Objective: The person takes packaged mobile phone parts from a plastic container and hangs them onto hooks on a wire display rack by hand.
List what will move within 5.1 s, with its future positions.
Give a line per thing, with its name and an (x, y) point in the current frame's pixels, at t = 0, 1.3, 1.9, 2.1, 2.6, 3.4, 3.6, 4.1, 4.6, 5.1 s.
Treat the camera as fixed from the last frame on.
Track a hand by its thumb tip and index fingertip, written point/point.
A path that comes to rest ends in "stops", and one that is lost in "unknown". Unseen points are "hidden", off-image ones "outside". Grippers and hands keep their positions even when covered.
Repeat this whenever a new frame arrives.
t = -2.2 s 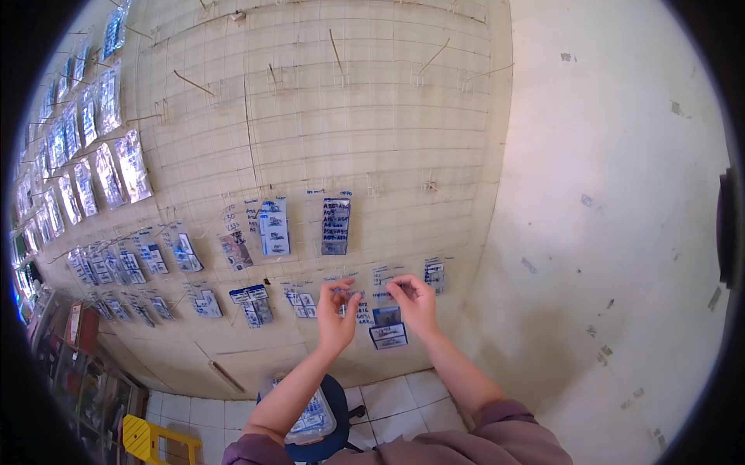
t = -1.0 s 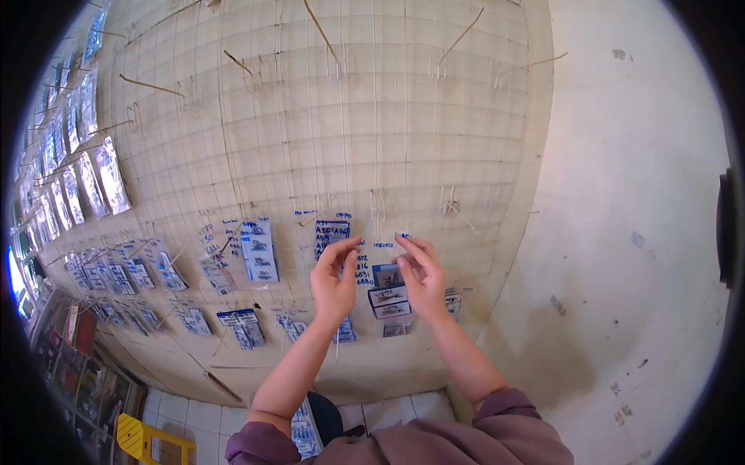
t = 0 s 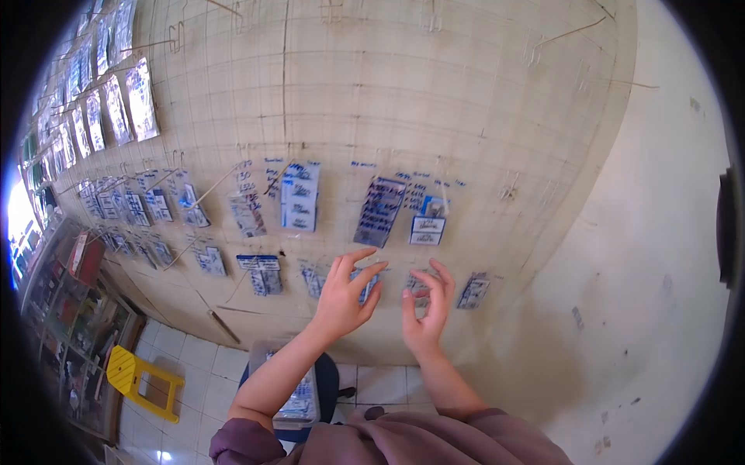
clear parts packet with three light blue labels: hidden (292, 407) (298, 399) (315, 391) (396, 400) (499, 317) (511, 288) (511, 261) (503, 261) (499, 248)
left hand: (377, 286)/(386, 262) (290, 390)/(287, 383) (280, 389)/(283, 386) (291, 386)/(297, 382) (389, 381)/(392, 378) (526, 291)/(520, 289) (529, 256)/(524, 255) (521, 228)/(518, 226) (515, 223)/(511, 222) (506, 216)/(500, 215)
right hand: (406, 293)/(415, 272) (293, 404)/(298, 405) (301, 391)/(310, 388) (317, 388)/(324, 382) (407, 395)/(414, 383) (540, 295)/(541, 288) (548, 257)/(547, 252) (542, 227)/(540, 224) (538, 226)/(534, 224) (532, 215)/(532, 215)

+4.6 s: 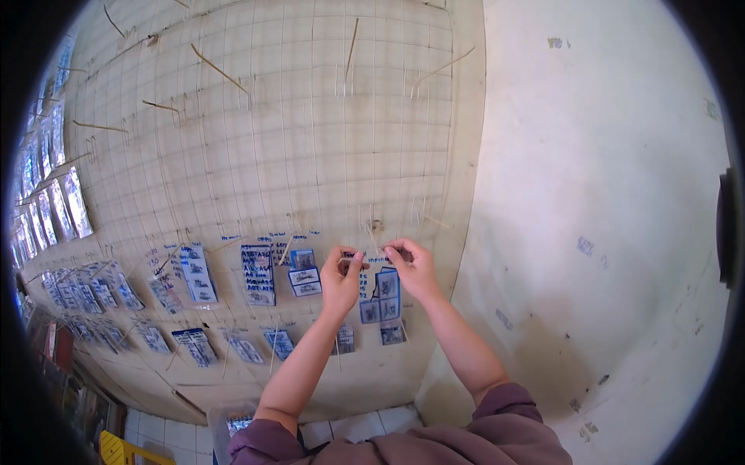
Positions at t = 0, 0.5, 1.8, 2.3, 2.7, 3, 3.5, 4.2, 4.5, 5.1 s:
clear parts packet with three light blue labels: (378, 292) (377, 280) (361, 257) stops
shiny parts packet with dark blue and white labels: hidden hidden hidden hidden hidden hidden (268, 460) (257, 458) (273, 462) (404, 460)
left hand: (360, 255)/(358, 255) (359, 249)/(354, 250) (357, 401)/(353, 388) outside outside/(231, 464) (223, 458)/(224, 455) (253, 460)/(253, 448) (239, 452)/(237, 447) (252, 462)/(252, 456) (393, 448)/(392, 445)
right hand: (387, 250)/(385, 249) (386, 241)/(389, 240) (393, 378)/(405, 364) outside/(342, 457) outside/(271, 461) outside (251, 458)/(258, 458) (250, 461)/(258, 460) (270, 460)/(277, 457) (411, 456)/(413, 452)

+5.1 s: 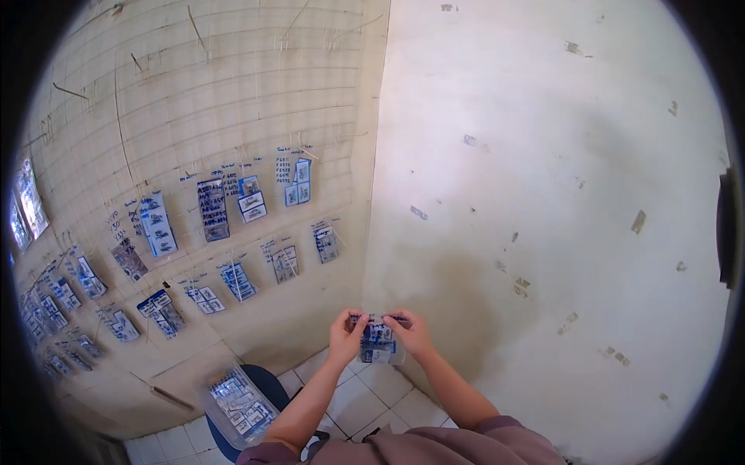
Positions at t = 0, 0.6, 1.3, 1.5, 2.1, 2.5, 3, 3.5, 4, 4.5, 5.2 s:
shiny parts packet with dark blue and white labels: (378, 341) (363, 241) (366, 171) (363, 175) (360, 176) (343, 168) (337, 166) stops
left hand: (366, 317)/(364, 316) (348, 211)/(349, 207) (359, 151)/(358, 129) (358, 154)/(358, 134) (354, 159)/(347, 139) (345, 160)/(334, 138) (349, 196)/(345, 179) (305, 297)/(299, 284) (243, 441)/(230, 429) (244, 426)/(240, 416) (240, 407)/(238, 404)
right hand: (384, 319)/(383, 317) (384, 214)/(380, 208) (381, 144)/(381, 128) (378, 148)/(378, 131) (369, 151)/(370, 134) (348, 153)/(350, 134) (355, 171)/(359, 155) (319, 270)/(316, 257) (259, 429)/(253, 418) (245, 416)/(246, 417) (253, 415)/(257, 415)

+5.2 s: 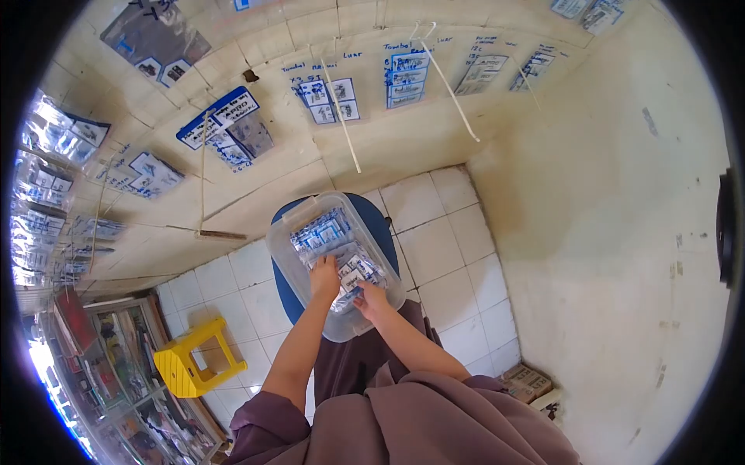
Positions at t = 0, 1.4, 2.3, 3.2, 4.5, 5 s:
Oppo Reno parts packet with four white labels: (355, 279) (603, 279) hidden hidden hidden hidden
left hand: (336, 269)/(333, 262) (608, 274)/(619, 252) unknown
right hand: (356, 283)/(358, 281) (626, 267)/(637, 248) unknown

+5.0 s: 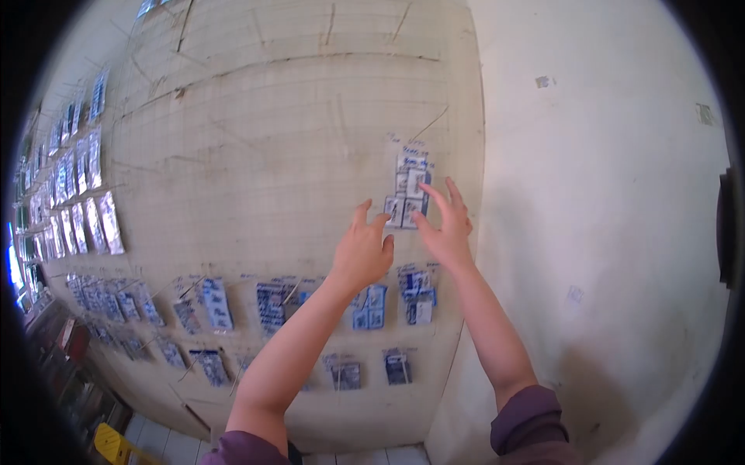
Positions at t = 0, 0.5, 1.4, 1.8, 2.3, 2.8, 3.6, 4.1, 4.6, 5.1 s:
Oppo parts packet with blue-bordered card: hidden hidden outside outside outside (242, 460) outside (342, 398) (340, 234) (351, 154)
left hand: (385, 238)/(384, 215) (210, 444)/(212, 435) outside outside/(250, 464) outside (229, 454)/(231, 449) outside (302, 384)/(282, 359) (302, 214)/(295, 173) (323, 122)/(310, 87)
right hand: (415, 218)/(423, 186) (240, 443)/(243, 429) outside outside outside outside outside (353, 378)/(347, 362) (341, 198)/(342, 166) (347, 115)/(352, 84)

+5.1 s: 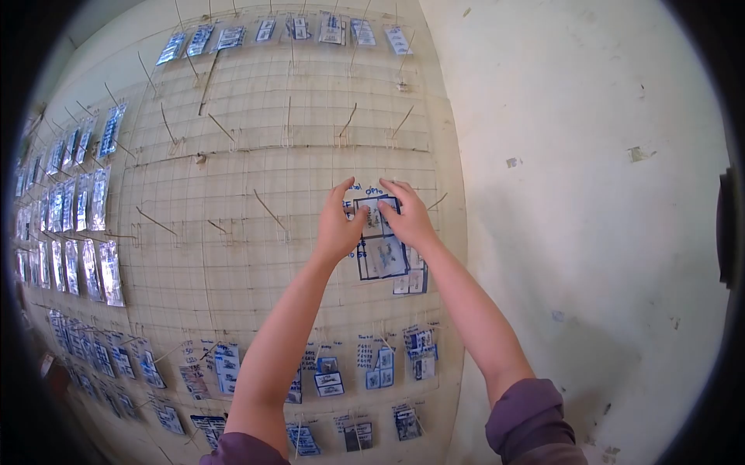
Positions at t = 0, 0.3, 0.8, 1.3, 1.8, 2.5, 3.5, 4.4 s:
Oppo parts packet with blue-bordered card: (377, 234) (376, 240) (371, 252) (360, 262) stops
left hand: (362, 208)/(351, 178) (363, 212)/(353, 188) (362, 245)/(355, 211) (358, 264)/(352, 237) (346, 314)/(342, 297) outside outside outside
right hand: (382, 203)/(384, 178) (381, 211)/(382, 191) (372, 233)/(378, 205) (368, 264)/(368, 236) (360, 308)/(365, 284) outside outside outside

